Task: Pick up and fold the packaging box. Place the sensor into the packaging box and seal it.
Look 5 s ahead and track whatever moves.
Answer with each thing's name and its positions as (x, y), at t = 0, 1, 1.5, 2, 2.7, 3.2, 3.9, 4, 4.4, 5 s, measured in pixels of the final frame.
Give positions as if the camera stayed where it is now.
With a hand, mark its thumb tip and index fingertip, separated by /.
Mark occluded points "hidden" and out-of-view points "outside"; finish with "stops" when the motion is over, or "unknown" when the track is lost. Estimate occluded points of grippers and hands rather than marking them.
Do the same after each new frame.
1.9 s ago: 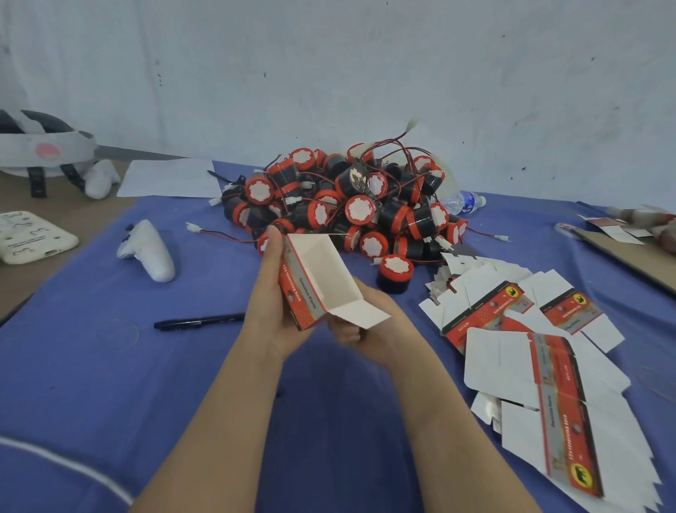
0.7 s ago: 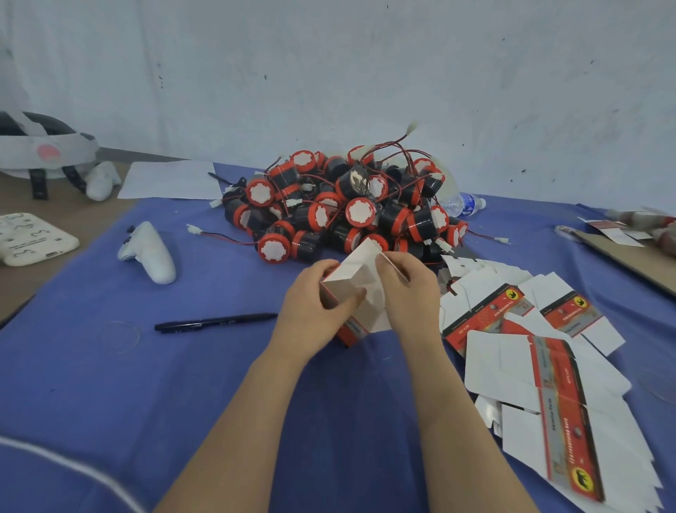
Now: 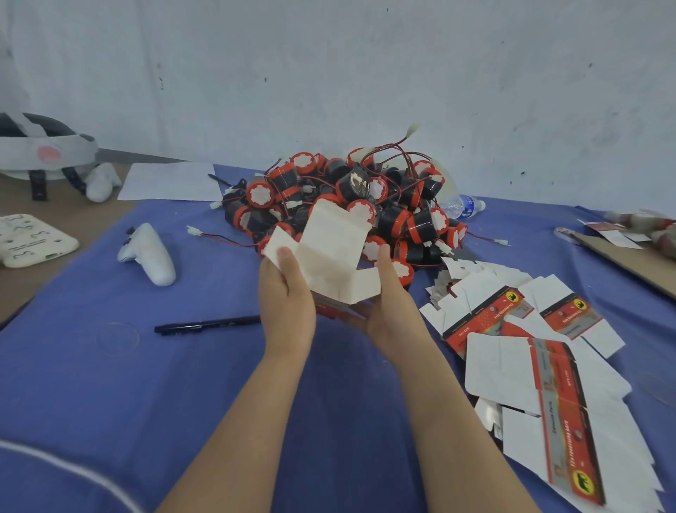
red and white packaging box: (328, 273) (326, 263) (268, 259) (279, 262) (324, 284) (341, 300) (345, 308) stops
red and black wired sensor: (401, 273) (392, 274) (333, 303) (364, 254) (317, 290) (328, 297) (332, 303) stops
left hand: (279, 244)/(296, 247) (321, 249)/(297, 244) (269, 248)/(253, 259) (280, 262)/(259, 263) (313, 282)/(314, 278) (330, 290)/(321, 283) (333, 293)/(326, 292) stops
right hand: (375, 244)/(344, 272) (409, 263)/(401, 249) (336, 281)/(336, 261) (344, 266)/(371, 237) (336, 286)/(326, 284) (408, 258)/(435, 259) (405, 243)/(421, 225) (394, 238)/(405, 221) (367, 266)/(359, 265) (379, 282)/(373, 267)

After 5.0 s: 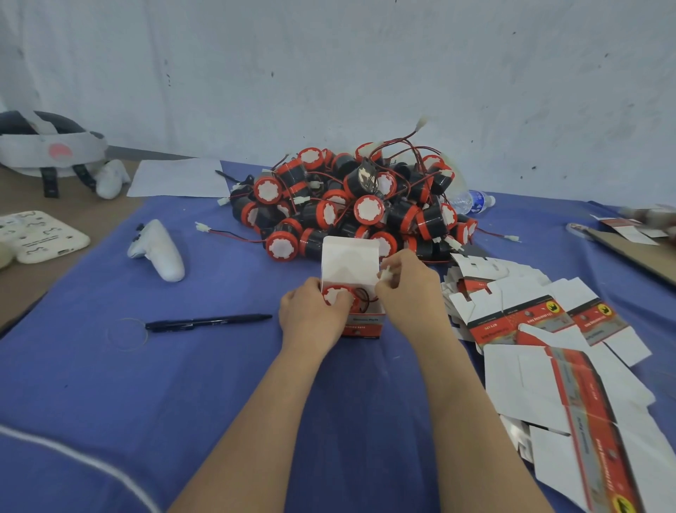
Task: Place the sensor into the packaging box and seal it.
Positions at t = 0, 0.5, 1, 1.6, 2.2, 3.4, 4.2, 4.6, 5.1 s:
red and white packaging box: (354, 305) (354, 304) (357, 303) (359, 303) (360, 303) (356, 289) (355, 289) (351, 290) (350, 285)
red and black wired sensor: (340, 298) (341, 298) (346, 297) (354, 300) (356, 301) hidden hidden hidden hidden
left hand: (339, 290)/(329, 290) (357, 289)/(331, 290) (368, 297)/(331, 291) (346, 260)/(349, 281) (345, 288)/(339, 281) (344, 290)/(345, 265) (338, 288)/(350, 265) (331, 281)/(349, 266) (333, 277)/(329, 258)
right hand: (388, 278)/(382, 263) (371, 281)/(362, 276) (374, 285)/(364, 288) (365, 289)/(415, 256) (372, 299)/(396, 282) (369, 277)/(368, 258) (377, 269)/(372, 266) (372, 272)/(366, 267) (367, 280)/(353, 272)

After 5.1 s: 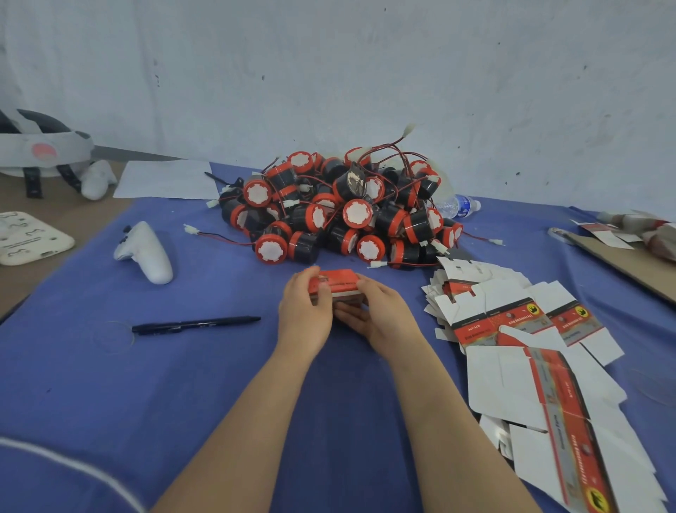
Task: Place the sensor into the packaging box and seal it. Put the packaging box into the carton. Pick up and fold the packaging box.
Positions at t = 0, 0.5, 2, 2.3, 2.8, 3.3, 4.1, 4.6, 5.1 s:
red and white packaging box: (338, 288) (341, 274) hidden hidden hidden hidden hidden hidden hidden
red and white packaging box: (562, 423) (562, 423) (562, 423) (548, 411) (521, 374) (504, 325) (347, 243) (334, 251) (309, 257)
left hand: (321, 280)/(318, 261) (327, 270)/(312, 243) outside (528, 339)/(486, 322) (475, 339)/(451, 324) (467, 300)/(449, 289) (299, 237)/(277, 217) (334, 249)/(294, 222) (305, 241)/(273, 246)
right hand: (355, 283)/(341, 275) (355, 271)/(354, 261) outside (578, 381)/(565, 379) (547, 354)/(568, 350) (555, 319)/(555, 305) (375, 254)/(377, 226) (352, 256)/(376, 232) (329, 260)/(356, 236)

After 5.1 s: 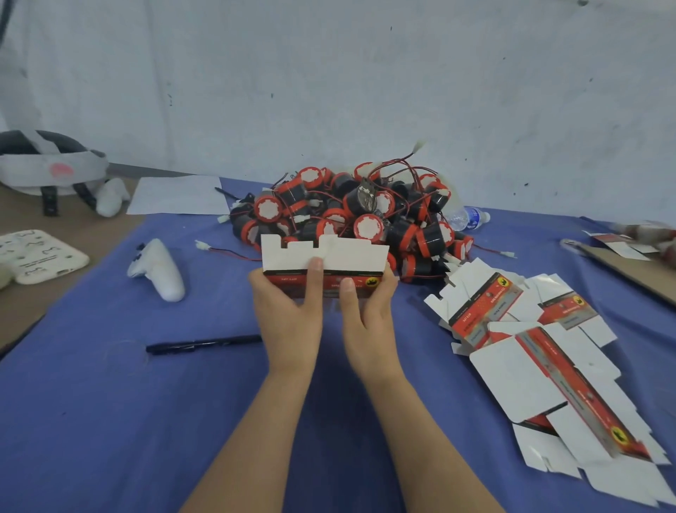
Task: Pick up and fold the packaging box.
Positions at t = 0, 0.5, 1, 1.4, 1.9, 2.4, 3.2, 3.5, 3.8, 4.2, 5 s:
red and white packaging box: (323, 275) (309, 271) (301, 271) (307, 269) (324, 267) (358, 284) (382, 315) (380, 309) (381, 314) (392, 317) (375, 310)
left hand: (319, 259)/(286, 264) (295, 250)/(271, 259) (277, 246)/(273, 264) (275, 248)/(277, 269) (312, 254)/(262, 227) (360, 271)/(336, 245) (392, 296)/(368, 285) (376, 279)/(350, 292) (386, 285)/(363, 292) (397, 291)/(377, 288) (376, 274)/(352, 276)
right hand: (343, 278)/(369, 253) (325, 289)/(353, 247) (316, 287)/(333, 256) (325, 277)/(343, 251) (325, 281)/(381, 239) (389, 252)/(363, 253) (424, 249)/(380, 274) (438, 249)/(369, 256) (389, 268)/(369, 276) (399, 266)/(373, 283) (381, 274)/(360, 306)

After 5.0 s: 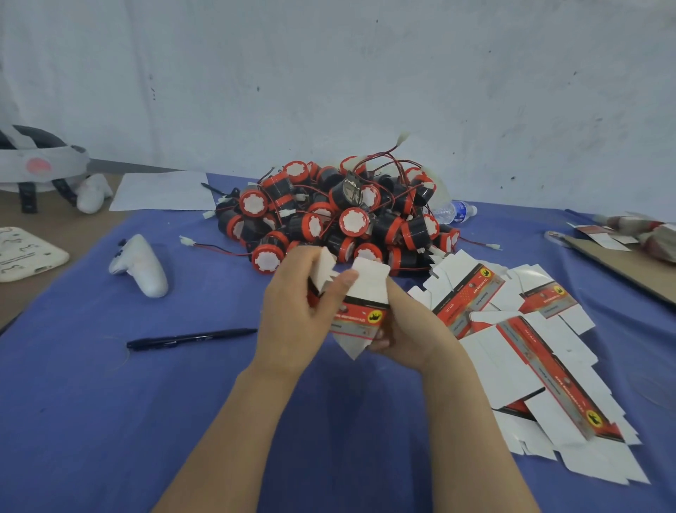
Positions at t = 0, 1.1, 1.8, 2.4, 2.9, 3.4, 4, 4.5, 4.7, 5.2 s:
red and white packaging box: (354, 300) (339, 292) (331, 292) (315, 287) (313, 285) (343, 294) (328, 288) (330, 290) (324, 286) (324, 279)
left hand: (355, 265)/(334, 268) (319, 252)/(318, 223) (322, 295)/(321, 256) (297, 289)/(301, 254) (298, 289)/(298, 254) (350, 304)/(343, 259) (320, 281)/(311, 254) (312, 297)/(313, 252) (316, 282)/(301, 247) (290, 262)/(297, 248)
right hand: (363, 266)/(343, 298) (351, 292)/(340, 272) (338, 294)/(339, 270) (339, 301)/(331, 254) (334, 289)/(327, 274) (345, 298)/(343, 281) (331, 282)/(331, 267) (331, 293)/(334, 268) (338, 283)/(333, 262) (332, 281)/(328, 259)

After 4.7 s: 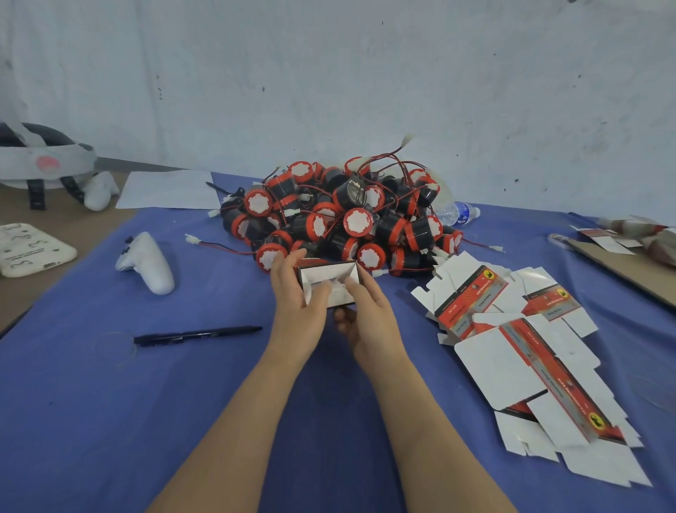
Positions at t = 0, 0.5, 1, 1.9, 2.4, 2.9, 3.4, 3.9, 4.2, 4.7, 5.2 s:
red and white packaging box: (328, 285) (328, 278) (326, 276) (330, 273) (348, 263) (327, 283) (336, 293) (343, 272) (337, 284) (332, 278) (322, 286)
left hand: (321, 281)/(306, 246) (296, 260)/(302, 247) (289, 255)/(302, 239) (288, 255)/(305, 251) (315, 254)/(340, 255) (310, 279)/(313, 283) (314, 289)/(318, 274) (320, 258)/(330, 252) (319, 268)/(309, 256) (314, 260)/(310, 249) (275, 264)/(298, 268)
right hand: (342, 282)/(338, 261) (336, 280)/(332, 258) (334, 276)/(333, 256) (341, 267)/(339, 253) (321, 280)/(341, 239) (309, 310)/(327, 241) (349, 289)/(344, 277) (361, 251)/(335, 257) (348, 277)/(352, 277) (359, 279)/(345, 280) (358, 271)/(344, 260)

